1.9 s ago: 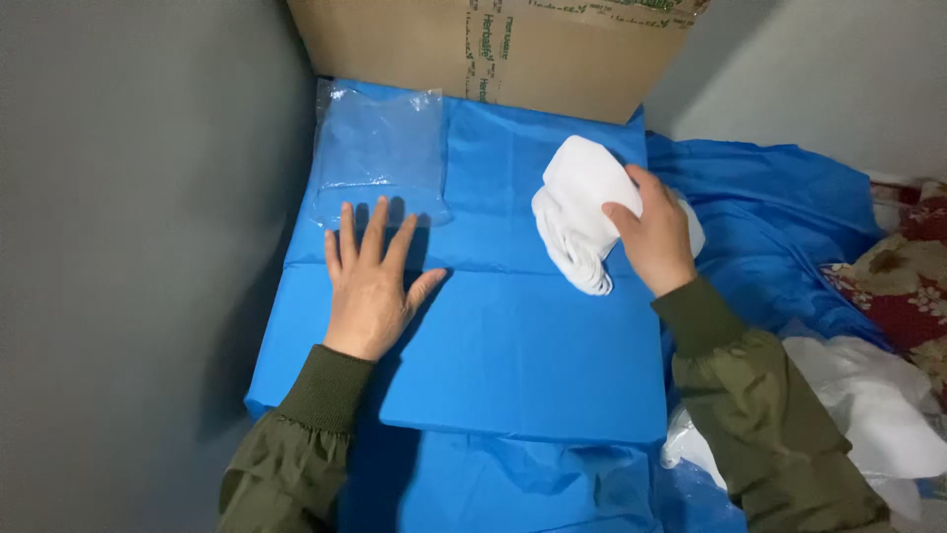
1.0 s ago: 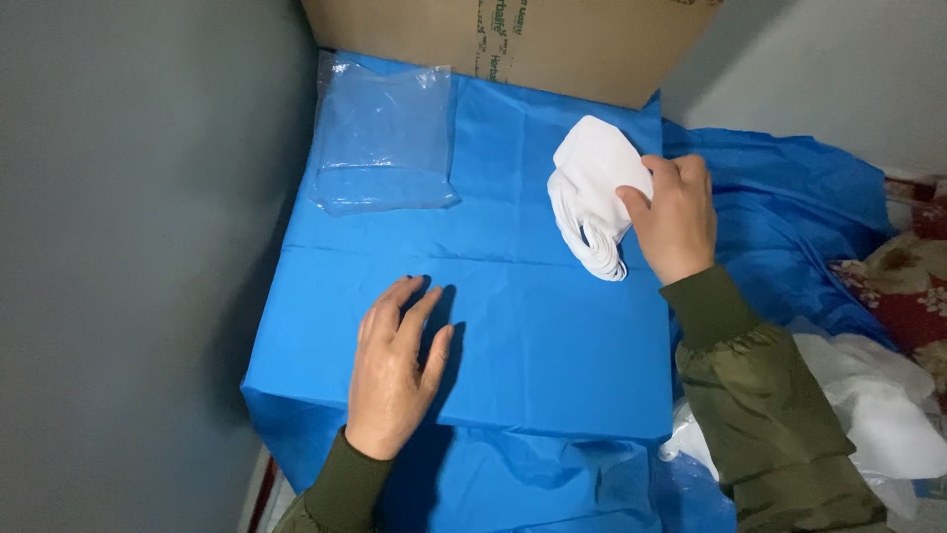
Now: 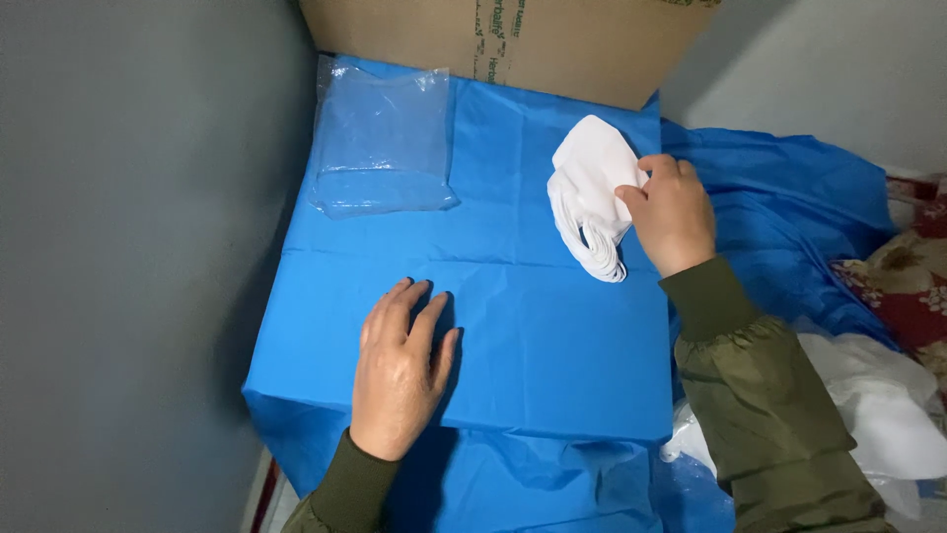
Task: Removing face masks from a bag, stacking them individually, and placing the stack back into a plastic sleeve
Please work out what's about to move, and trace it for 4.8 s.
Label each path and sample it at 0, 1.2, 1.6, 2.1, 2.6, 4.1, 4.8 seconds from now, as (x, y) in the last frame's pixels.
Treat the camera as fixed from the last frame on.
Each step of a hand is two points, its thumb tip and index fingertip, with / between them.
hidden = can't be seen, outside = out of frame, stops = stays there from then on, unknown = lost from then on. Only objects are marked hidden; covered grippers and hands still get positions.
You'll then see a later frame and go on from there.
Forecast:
white face mask: (598, 169) (511, 268) (501, 278) (496, 280) (500, 279) (500, 279) hidden
white face mask: hidden (605, 177) (605, 177) (605, 177) (605, 177) (604, 169) (516, 259)
left hand: (456, 329)/(444, 296) (462, 303)/(437, 248) (423, 303)/(429, 284) (416, 306)/(424, 291) (433, 308)/(422, 291) (428, 304)/(421, 290) (449, 305)/(420, 242)
right hand: (621, 188)/(644, 167) (559, 271)/(546, 261) (540, 286)/(527, 267) (537, 292)/(520, 276) (618, 203)/(633, 165) (626, 198)/(646, 166) (570, 286)/(568, 229)

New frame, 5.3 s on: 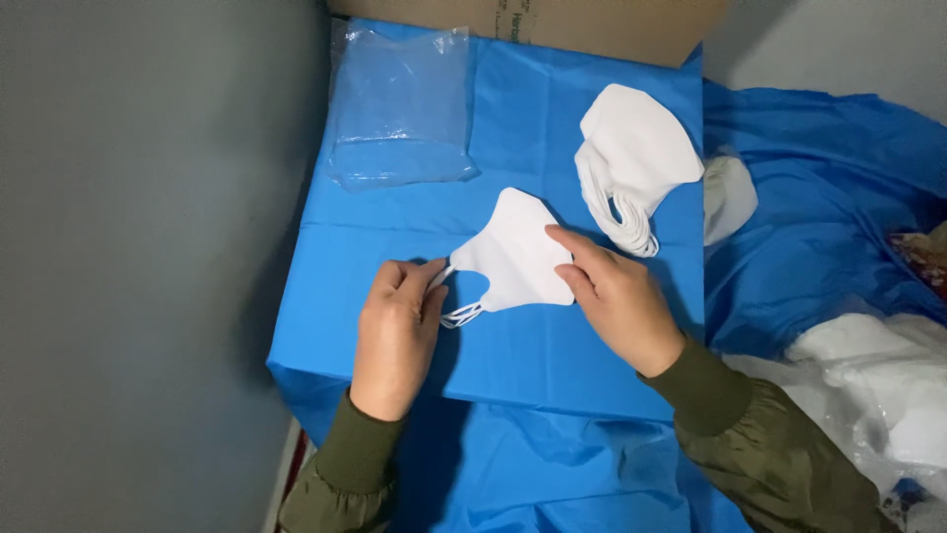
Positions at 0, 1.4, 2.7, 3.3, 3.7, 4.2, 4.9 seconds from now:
white face mask: (641, 145) (633, 141) (648, 138) (531, 244) (520, 257) stops
left hand: (434, 287)/(439, 265) (446, 282)/(439, 268) (443, 288)/(440, 259) (446, 282)/(441, 244) (438, 290)/(438, 262) (437, 288)/(438, 269) (445, 279)/(435, 261)
right hand: (561, 266)/(549, 229) (642, 176)/(670, 146) (696, 158)/(702, 99) (585, 269)/(580, 211) (565, 268)/(549, 229) (563, 269)/(550, 247) (646, 166)/(686, 112)

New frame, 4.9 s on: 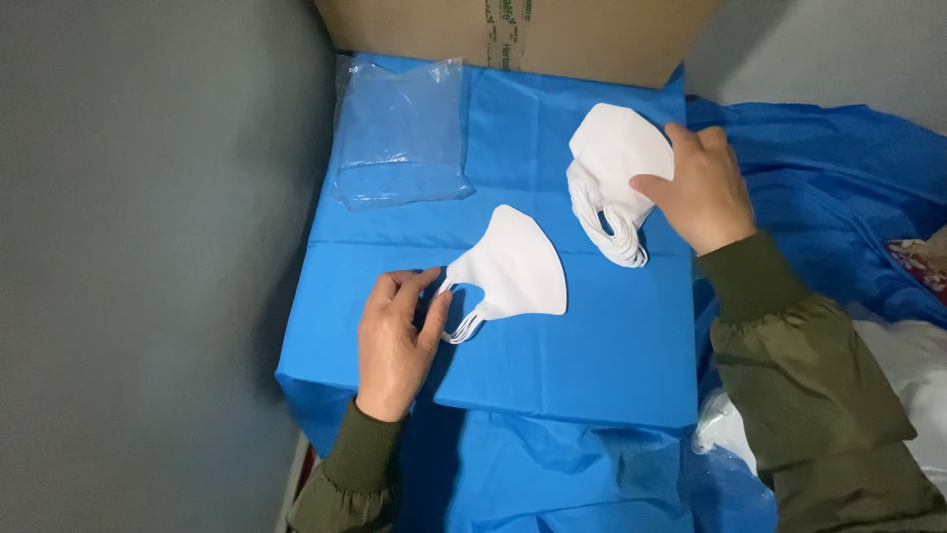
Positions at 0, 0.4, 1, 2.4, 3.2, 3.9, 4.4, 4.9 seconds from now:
white face mask: (621, 154) (624, 152) (564, 211) (517, 266) (517, 266) (517, 266) (517, 266) hidden
white face mask: hidden hidden (629, 153) (629, 153) (622, 156) (633, 143) (530, 242) (516, 265)
left hand: (445, 290)/(436, 273) (445, 291)/(437, 275) (464, 306)/(417, 229) (453, 295)/(433, 268) (453, 294)/(436, 270) (447, 300)/(431, 262) (460, 298)/(437, 245) (437, 296)/(443, 269)
right hand: (636, 179)/(673, 127) (640, 184)/(673, 130) (627, 230)/(624, 196) (607, 231)/(602, 199) (641, 187)/(672, 143) (695, 149)/(701, 140) (591, 258)/(588, 207) (560, 271)/(550, 235)

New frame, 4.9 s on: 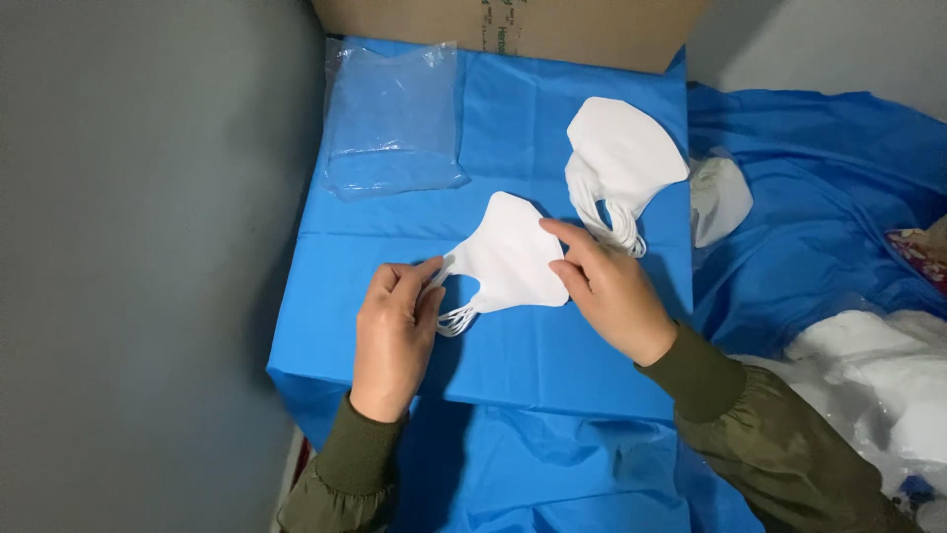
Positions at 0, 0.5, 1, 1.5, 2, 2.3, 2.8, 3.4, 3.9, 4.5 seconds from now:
white face mask: (624, 152) (624, 152) (621, 146) (620, 145) (618, 145) (619, 149) (525, 240) (507, 258) stops
right hand: (557, 262)/(547, 226) (568, 248)/(556, 224) (638, 169)/(672, 117) (635, 174)/(673, 121) (643, 173)/(665, 128) (675, 150)/(677, 148) (582, 241)/(581, 190) (554, 258)/(535, 242) (612, 204)/(607, 173) (635, 171)/(671, 122)

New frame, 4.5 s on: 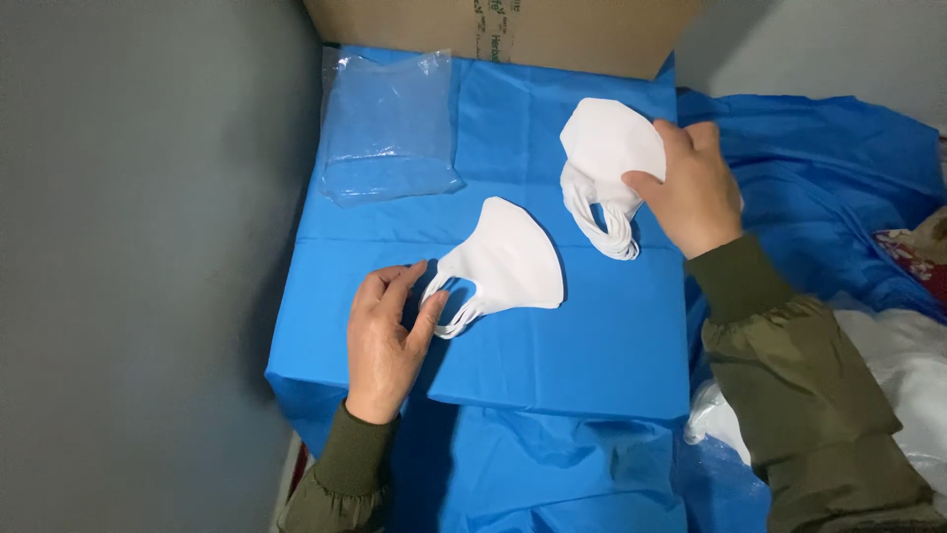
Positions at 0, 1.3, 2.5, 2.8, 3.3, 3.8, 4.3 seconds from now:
white face mask: (613, 148) (518, 251) (515, 263) (515, 263) (515, 263) (515, 263) hidden
white face mask: hidden (617, 158) (617, 158) (613, 151) (610, 151) (570, 180) (517, 246)
left hand: (443, 290)/(424, 266) (434, 288)/(433, 257) (444, 290)/(425, 259) (442, 288)/(425, 256) (441, 287)/(426, 257) (447, 296)/(392, 222) (436, 286)/(432, 254)
right hand: (629, 174)/(664, 126) (565, 263)/(558, 217) (638, 174)/(653, 128) (626, 175)/(664, 128) (638, 172)/(656, 137) (639, 212)/(628, 192) (568, 257)/(562, 211)

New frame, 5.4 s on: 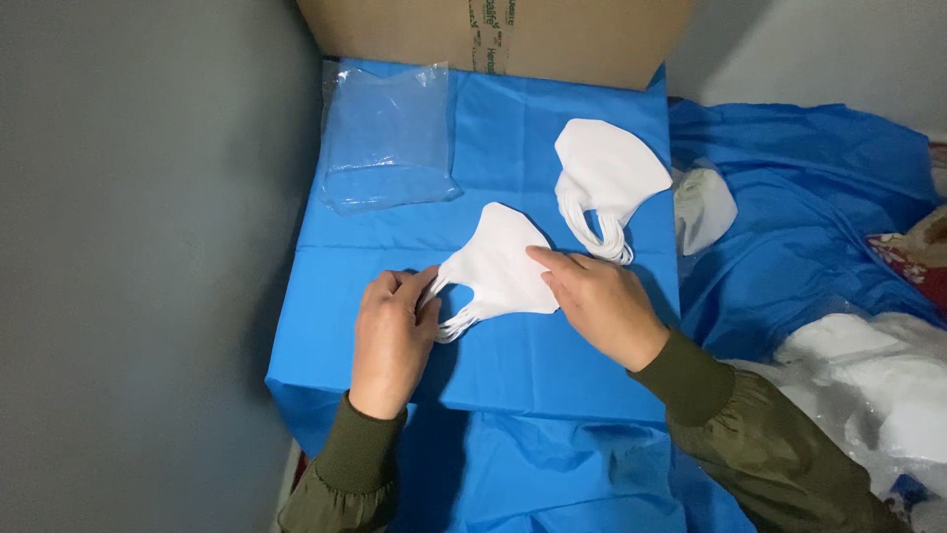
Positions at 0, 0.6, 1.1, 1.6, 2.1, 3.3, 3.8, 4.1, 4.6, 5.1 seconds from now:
white face mask: (610, 169) (610, 169) (608, 159) (605, 158) (528, 230) (505, 263) stops
left hand: (432, 301)/(432, 269) (438, 296)/(420, 263) (439, 295)/(420, 265) (440, 296)/(420, 267) (473, 297)/(434, 223) (433, 302)/(431, 275) (449, 299)/(428, 266) stops
right hand: (547, 273)/(529, 250) (646, 178)/(676, 134) (638, 188)/(664, 146) (662, 161)/(665, 159) (590, 266)/(584, 209) (553, 276)/(542, 242) (569, 264)/(563, 225) (633, 193)/(646, 149) (630, 187)/(658, 140) (631, 190)/(658, 140)

